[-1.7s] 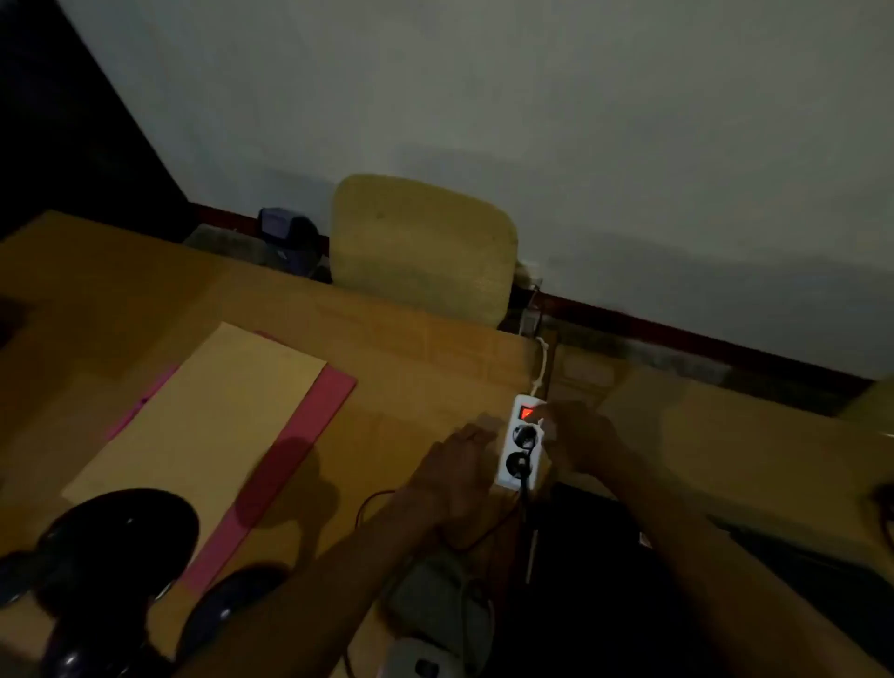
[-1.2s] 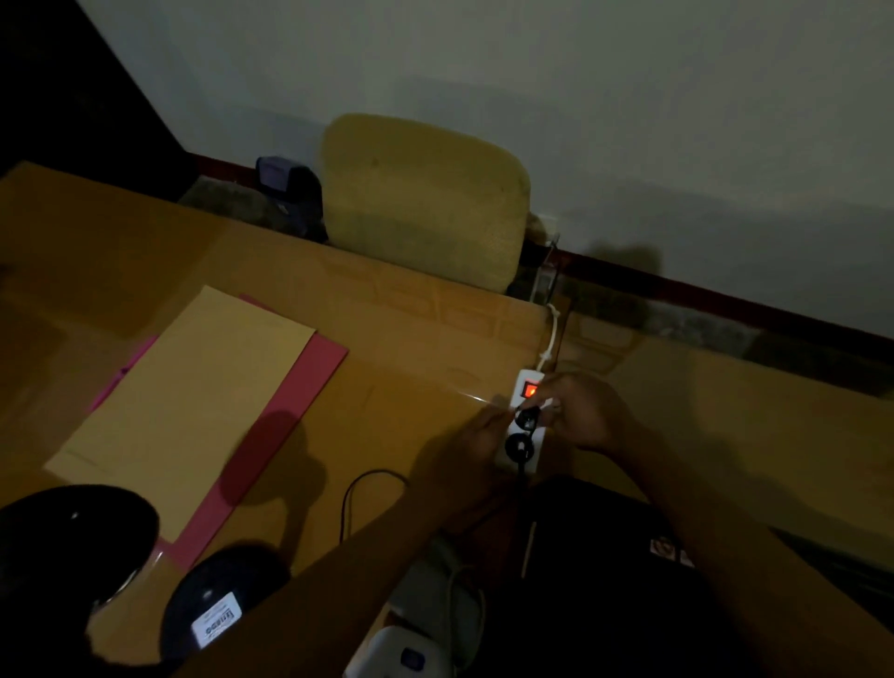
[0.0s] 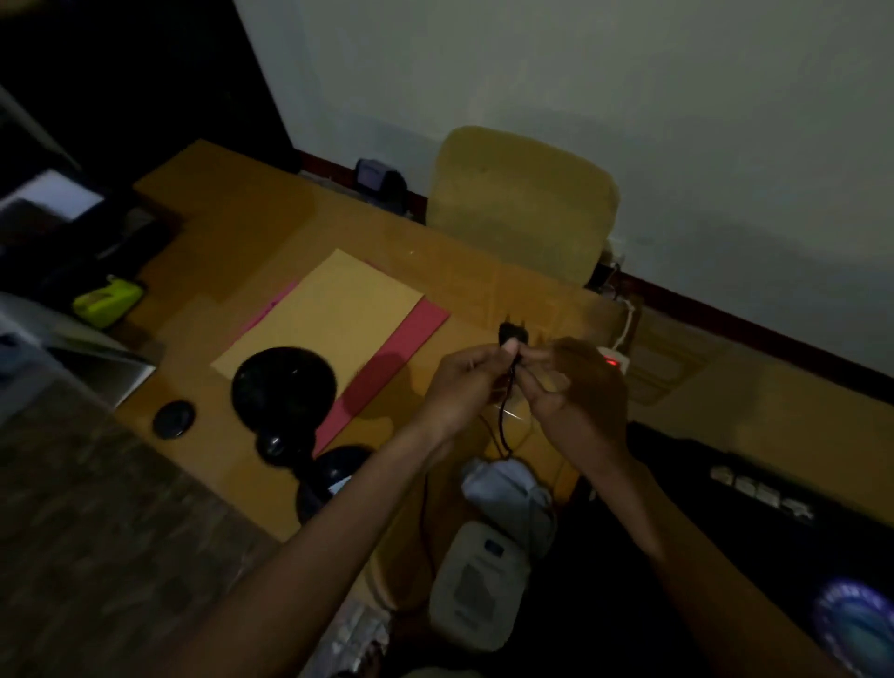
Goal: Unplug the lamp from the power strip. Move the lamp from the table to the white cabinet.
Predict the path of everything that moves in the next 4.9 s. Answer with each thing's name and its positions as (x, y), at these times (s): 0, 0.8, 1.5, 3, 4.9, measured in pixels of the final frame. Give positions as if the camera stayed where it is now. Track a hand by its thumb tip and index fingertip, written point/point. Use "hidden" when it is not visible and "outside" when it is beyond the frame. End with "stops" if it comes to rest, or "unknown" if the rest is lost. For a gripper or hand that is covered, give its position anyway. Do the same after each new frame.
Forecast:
black desk lamp: (293, 445) (293, 445) (293, 445) (325, 443) (305, 444)
black lamp cord with plug: (511, 340) (40, 510) outside (239, 561) (191, 579)
left hand: (514, 338)/(536, 358) outside/(64, 533) outside/(19, 635) (209, 586)/(211, 563) (163, 597)/(177, 592)
right hand: (521, 363)/(520, 355) outside/(126, 673) (312, 533)/(311, 540) (323, 551)/(318, 467) (274, 583)/(294, 501)

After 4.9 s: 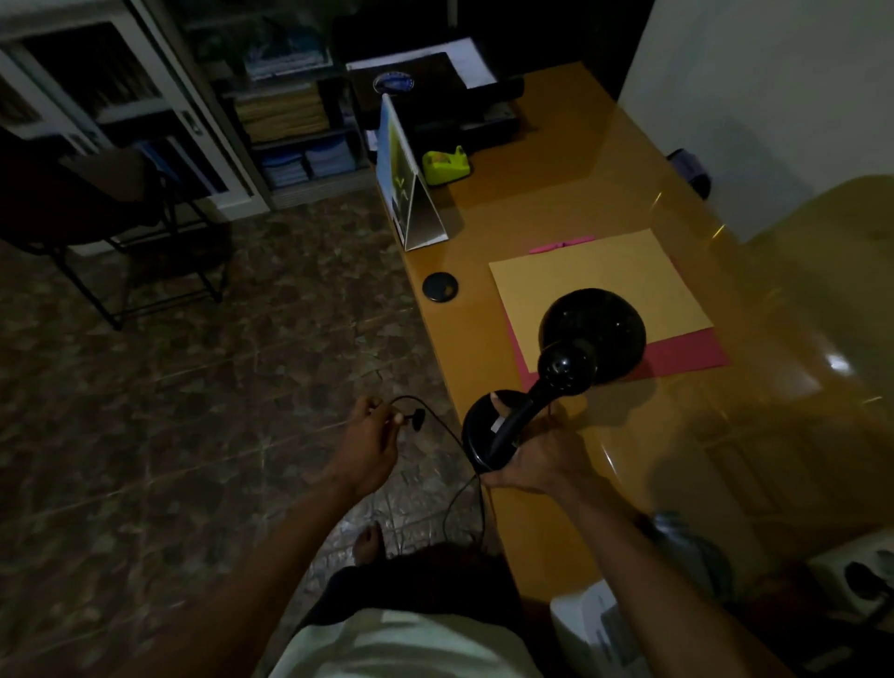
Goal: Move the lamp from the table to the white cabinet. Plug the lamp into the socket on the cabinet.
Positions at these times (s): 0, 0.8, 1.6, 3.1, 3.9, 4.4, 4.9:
black desk lamp: (550, 386) (218, 197) (64, 25) outside outside outside outside
black lamp cord with plug: (413, 417) (186, 286) (61, 89) outside outside outside outside
left hand: (395, 415)/(398, 417) (195, 270)/(208, 280) (60, 96)/(76, 102) outside outside outside outside
right hand: (472, 473)/(501, 419) (213, 331)/(245, 265) (93, 126)/(83, 81) outside outside outside outside

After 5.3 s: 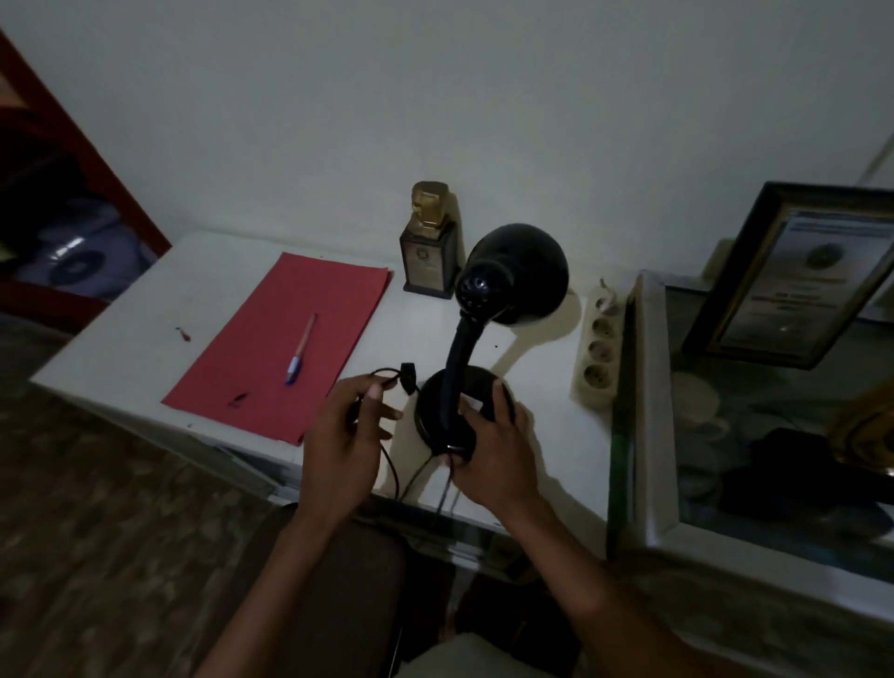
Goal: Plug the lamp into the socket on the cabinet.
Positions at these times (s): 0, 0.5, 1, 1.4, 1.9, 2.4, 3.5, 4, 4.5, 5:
black desk lamp: (468, 333) (450, 320) stops
black lamp cord with plug: (404, 377) (408, 435) (527, 413) (545, 395) (607, 332) (618, 337) (607, 315) (604, 320) stops
left hand: (374, 386)/(393, 385) (432, 409)/(449, 401) (516, 421)/(538, 408) (532, 455)/(545, 420) (542, 439)/(547, 431) (567, 425)/(567, 432) (549, 438)/(559, 397) (555, 436)/(565, 397) stops
right hand: (446, 456)/(459, 395) (496, 416)/(489, 373) (539, 413)/(531, 401) (550, 391)/(533, 404) (601, 347)/(597, 357) (614, 332)/(639, 358) (621, 312)/(610, 308) unknown

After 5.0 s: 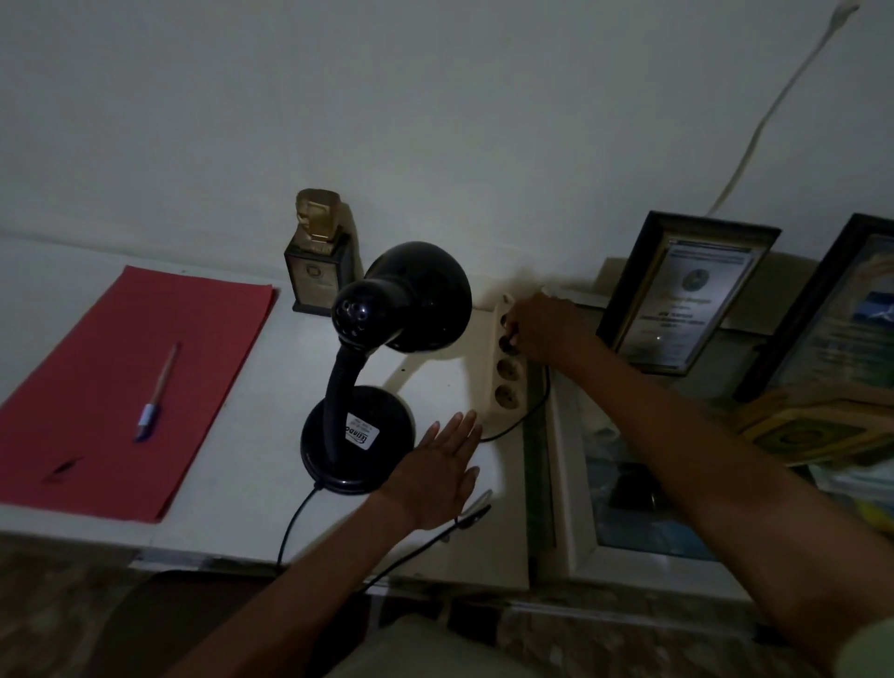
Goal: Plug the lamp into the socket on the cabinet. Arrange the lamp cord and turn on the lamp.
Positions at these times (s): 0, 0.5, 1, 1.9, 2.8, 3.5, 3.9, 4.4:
black desk lamp: (349, 362) (349, 362) (349, 362) (351, 360) (352, 320) (327, 309) (340, 297) (346, 279)
black lamp cord with plug: (510, 343) (509, 342) (507, 345) (420, 509) (478, 457) (417, 421) (456, 401) (471, 428)
left hand: (474, 464)/(477, 420) (474, 465)/(478, 421) (473, 464)/(475, 419) (364, 489)/(374, 401) (374, 491)/(316, 423) (379, 451)/(299, 384) (372, 450)/(316, 389) (386, 421)/(323, 372)
right hand: (516, 335)/(519, 330) (512, 338)/(515, 329) (510, 335)/(513, 325) (407, 424)/(394, 423) (339, 442)/(367, 382) (435, 443)/(432, 428) (453, 346)/(436, 335) (427, 450)/(451, 450)

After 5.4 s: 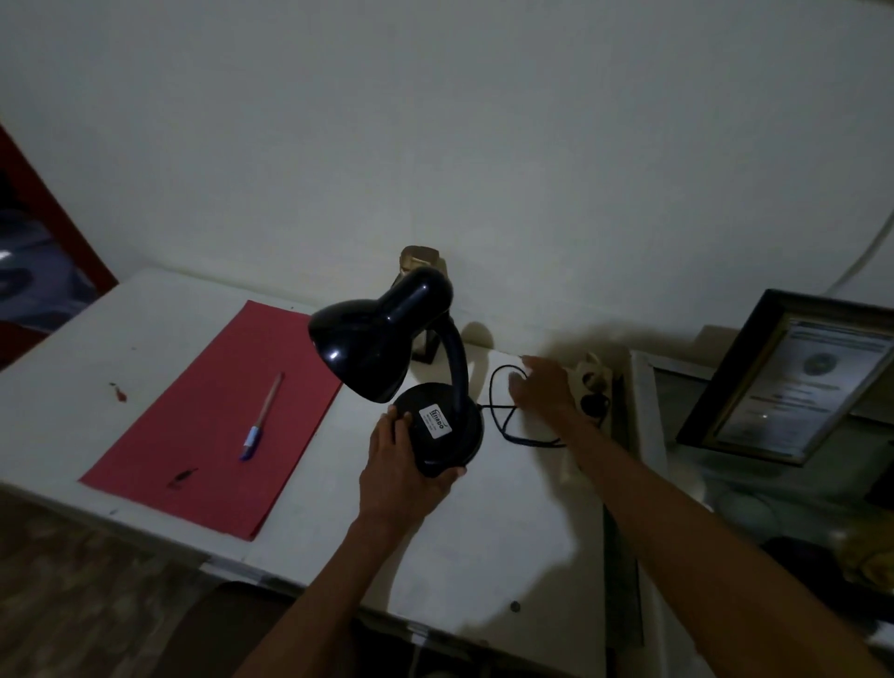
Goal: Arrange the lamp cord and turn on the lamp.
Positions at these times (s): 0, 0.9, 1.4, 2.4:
black desk lamp: (446, 333) (469, 324) (484, 320) (484, 320)
black lamp cord with plug: (514, 412) (542, 413) stops
left hand: (462, 468)/(403, 411) (438, 463)/(412, 404) (415, 460)/(398, 420) (411, 462)/(398, 419)
right hand: (514, 377)/(522, 373) (441, 465)/(444, 406) (428, 442)/(443, 399) (446, 439)/(450, 399)

